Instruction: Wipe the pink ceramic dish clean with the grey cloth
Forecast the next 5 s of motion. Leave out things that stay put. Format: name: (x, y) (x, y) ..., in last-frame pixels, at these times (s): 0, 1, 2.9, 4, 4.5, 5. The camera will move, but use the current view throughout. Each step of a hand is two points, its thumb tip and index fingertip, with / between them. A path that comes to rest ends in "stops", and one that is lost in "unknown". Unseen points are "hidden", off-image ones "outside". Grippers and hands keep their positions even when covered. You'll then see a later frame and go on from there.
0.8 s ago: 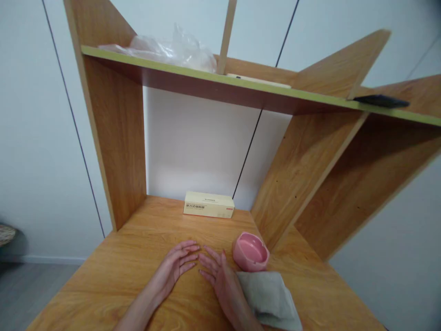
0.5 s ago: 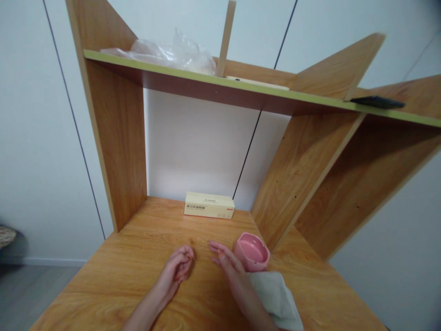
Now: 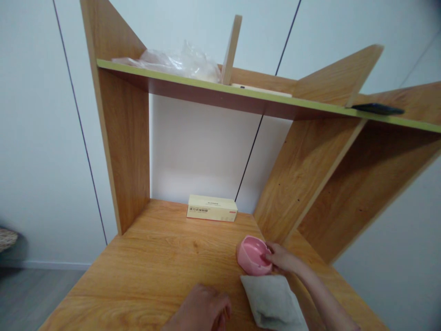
pink ceramic dish: (254, 256) (162, 236) stops
left hand: (219, 327)/(229, 323) (217, 315)/(226, 316) unknown
right hand: (268, 255)/(262, 253) (176, 231)/(177, 223) (201, 241)/(200, 244) (246, 251)/(232, 246) stops

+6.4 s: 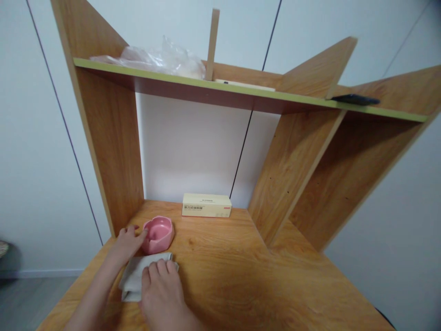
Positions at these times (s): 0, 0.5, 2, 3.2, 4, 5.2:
pink ceramic dish: (158, 234) hidden hidden (201, 253) stops
grey cloth: (146, 276) (196, 259) (224, 255) (224, 279) (226, 277) (228, 275)
right hand: (141, 289)/(143, 279) (203, 257)/(199, 261) (229, 266)/(223, 256) (226, 274)/(221, 272) (227, 272)/(221, 272) (231, 263)/(225, 258)

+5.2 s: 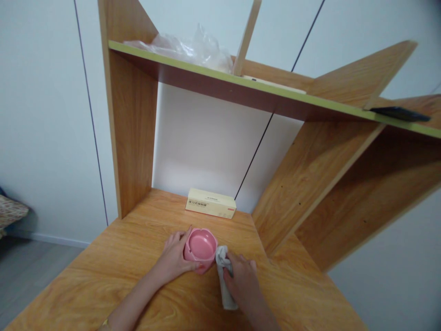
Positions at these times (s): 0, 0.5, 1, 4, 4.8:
grey cloth: (226, 275) (225, 264) (225, 264) (206, 262) (206, 262)
right hand: (230, 264)/(224, 258) (230, 258)/(224, 254) (228, 260)/(225, 251) (196, 256)/(198, 254) (195, 254)/(197, 255)

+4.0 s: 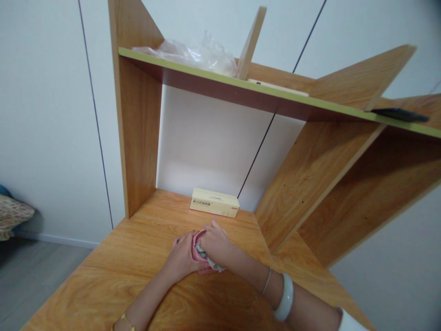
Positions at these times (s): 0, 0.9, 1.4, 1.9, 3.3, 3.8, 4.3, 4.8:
grey cloth: (212, 259) (212, 260) (219, 237) (221, 262) (219, 262) (220, 261) (221, 259) (248, 257)
right hand: (203, 254)/(204, 252) (202, 252)/(203, 253) (194, 250)/(196, 249) (202, 248)/(207, 249) (203, 255)/(204, 254) unknown

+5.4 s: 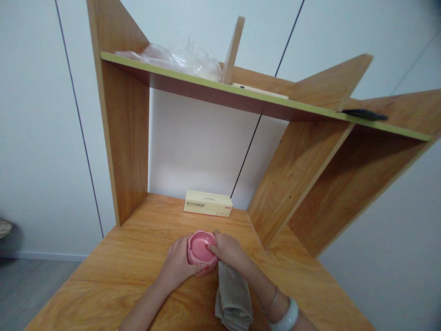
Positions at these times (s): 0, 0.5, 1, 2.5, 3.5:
pink ceramic dish: (203, 251) (239, 231) (249, 245) stops
grey cloth: (234, 296) (234, 296) (234, 296) (263, 281) (270, 284)
left hand: (206, 266)/(197, 236) (190, 242)/(186, 225) (191, 244)/(190, 231) (190, 250)/(196, 243) (191, 250)/(197, 246)
right hand: (210, 244)/(213, 238) (254, 231)/(249, 231) (262, 241)/(260, 244) (283, 276)/(287, 286) (217, 260)/(207, 247)

